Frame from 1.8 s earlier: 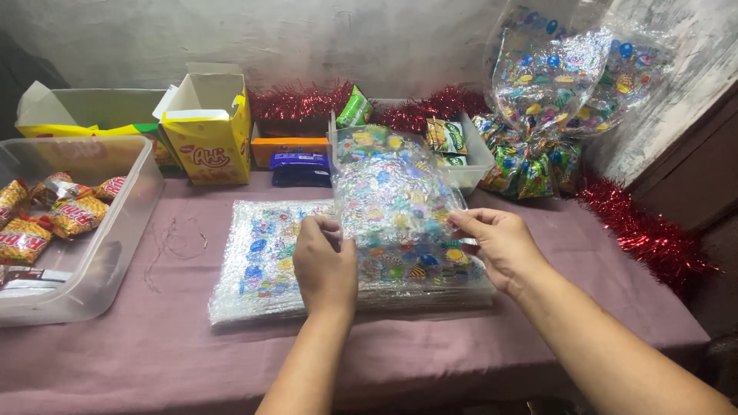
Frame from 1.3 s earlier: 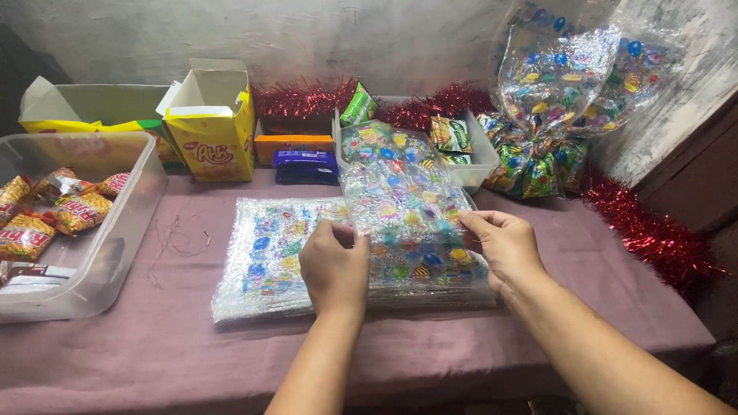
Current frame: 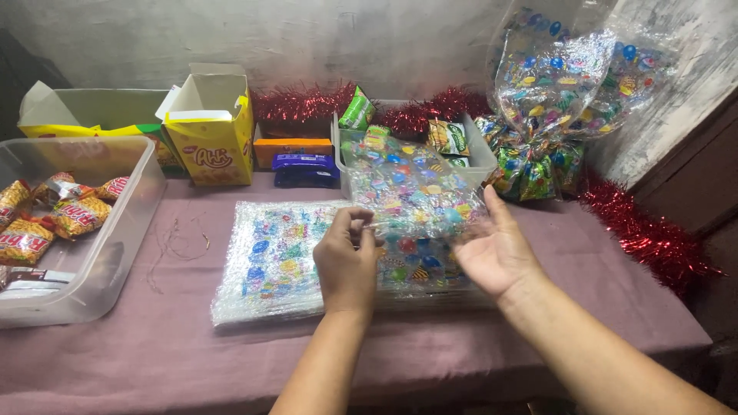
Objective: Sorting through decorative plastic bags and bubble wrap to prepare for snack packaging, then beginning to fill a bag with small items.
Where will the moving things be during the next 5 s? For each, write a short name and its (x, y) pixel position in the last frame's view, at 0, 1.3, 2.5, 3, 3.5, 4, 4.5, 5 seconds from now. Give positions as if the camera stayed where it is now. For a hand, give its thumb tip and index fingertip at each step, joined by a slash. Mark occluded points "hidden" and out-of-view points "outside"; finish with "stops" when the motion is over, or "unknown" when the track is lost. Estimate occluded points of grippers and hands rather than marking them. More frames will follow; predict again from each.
clear plastic bag with colorful party print: (409, 190) (404, 188) (396, 197) (394, 192) stops
left hand: (369, 232)/(372, 219) (370, 240)/(340, 213) (337, 229)/(335, 225) (335, 239)/(332, 223) (334, 238)/(324, 222) (332, 236)/(328, 233) (325, 237)/(320, 234) (345, 240)/(333, 208)
right hand: (484, 190)/(468, 204) (468, 205)/(464, 214) (440, 235)/(441, 239) (444, 222)/(444, 224) (441, 224)/(445, 226) (449, 214)/(448, 200) (461, 214)/(457, 218) (445, 235)/(447, 242)

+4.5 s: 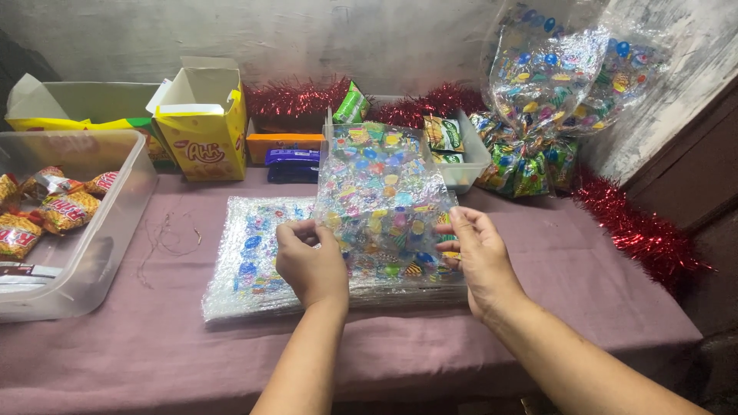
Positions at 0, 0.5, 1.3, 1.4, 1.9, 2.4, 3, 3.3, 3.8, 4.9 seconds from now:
clear plastic bag with colorful party print: (383, 188) (386, 185) (385, 183) (388, 183) (390, 183) (395, 184) (393, 183) (392, 182) (399, 180) (400, 172)
left hand: (317, 231)/(312, 228) (336, 234)/(325, 202) (341, 241)/(325, 222) (335, 235)/(326, 221) (334, 232)/(332, 231) (331, 235)/(319, 219) (337, 232)/(334, 235) (334, 226)/(333, 221) (339, 230)/(326, 207) (348, 219)/(343, 219)
right hand: (453, 208)/(450, 212) (438, 230)/(440, 237) (433, 231)/(437, 235) (433, 230)/(437, 234) (442, 215)/(441, 222) (447, 216)/(451, 213) (444, 217)/(451, 215) (442, 212)/(447, 214) (447, 215)/(449, 219) (453, 199)/(452, 210)

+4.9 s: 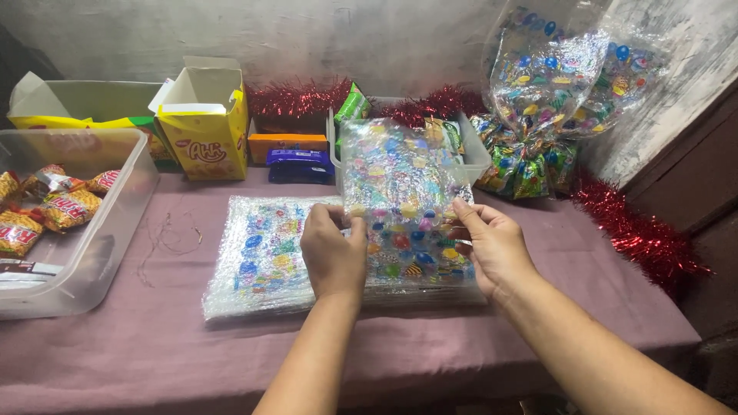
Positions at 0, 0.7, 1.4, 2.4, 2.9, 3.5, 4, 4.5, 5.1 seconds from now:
clear plastic bag with colorful party print: (401, 173) (395, 187) (397, 188) (399, 188) (399, 181) (404, 185) (416, 194) (388, 213) (377, 216)
left hand: (349, 219)/(344, 220) (337, 232)/(340, 233) (341, 232)/(336, 232) (353, 236)/(352, 220) (387, 225)/(351, 225) (403, 242)/(388, 242) (360, 210)/(333, 199) (348, 193)/(306, 213) (301, 189)/(302, 197)
right hand: (454, 201)/(453, 211) (446, 217)/(446, 225) (452, 210)/(448, 222) (456, 216)/(473, 206) (446, 191)/(465, 215) (468, 192)/(461, 200) (472, 191)/(473, 184) (455, 210)/(456, 173) (461, 199)/(459, 204)

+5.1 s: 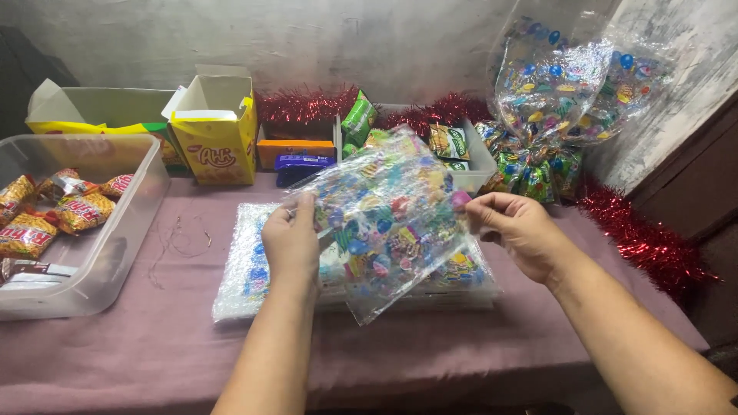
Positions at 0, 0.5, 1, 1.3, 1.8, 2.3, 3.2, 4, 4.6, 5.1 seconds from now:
clear plastic bag with colorful party print: (384, 221) (413, 227) (413, 269) (410, 266) (408, 225) (379, 224) (361, 223) (362, 259) (360, 250) (343, 257)
left hand: (310, 194)/(310, 202) (281, 157)/(318, 193) (375, 173)/(363, 182) (361, 173)/(352, 197) (365, 213)/(362, 224) (333, 218)/(329, 225) (319, 206)/(321, 215) (304, 167)/(312, 178) (301, 172)/(311, 184) (294, 182)/(304, 195)
right hand: (467, 205)/(465, 210) (494, 160)/(489, 172) (472, 174)/(476, 199) (464, 176)/(474, 196) (461, 198)/(462, 199) (435, 255)/(430, 250) (420, 163)/(416, 171) (408, 170)/(409, 183) (398, 182)/(400, 183) (390, 179)/(390, 175)

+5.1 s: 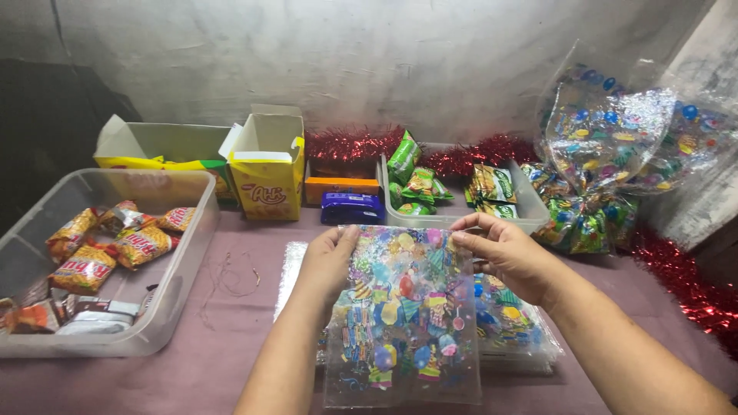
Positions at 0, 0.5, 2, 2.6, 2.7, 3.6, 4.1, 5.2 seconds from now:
clear plastic bag with colorful party print: (401, 314) (405, 284) (413, 274) (432, 181) (418, 191) (418, 276) (422, 280) (415, 283)
left hand: (353, 233)/(360, 243) (340, 209)/(348, 221) (368, 180)/(372, 193) (317, 172)/(358, 217) (376, 202)/(363, 221) (357, 208)/(362, 215) (353, 204)/(359, 208) (358, 254)/(351, 269)
right hand: (453, 236)/(451, 230) (436, 233)/(435, 232) (452, 195)/(448, 213) (517, 180)/(518, 180) (503, 193)/(502, 193) (473, 222)/(466, 227) (480, 207)/(479, 213) (457, 280)/(457, 268)

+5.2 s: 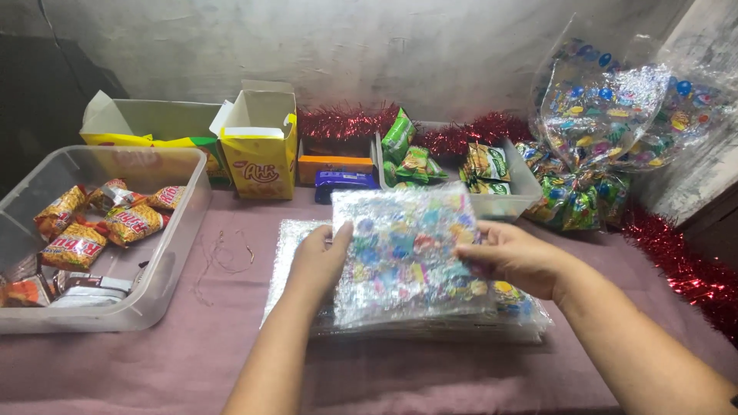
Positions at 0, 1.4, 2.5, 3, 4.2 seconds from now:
clear plastic bag with colorful party print: (409, 254) (393, 274) (398, 269) (382, 271) (397, 273)
left hand: (353, 225)/(346, 242) (388, 261)/(350, 232) (362, 249)/(345, 231) (361, 249)/(345, 230) (344, 232)/(321, 224)
right hand: (451, 250)/(452, 240) (400, 249)/(424, 235) (473, 245)/(462, 233) (368, 270)/(370, 245) (458, 247)/(451, 233)

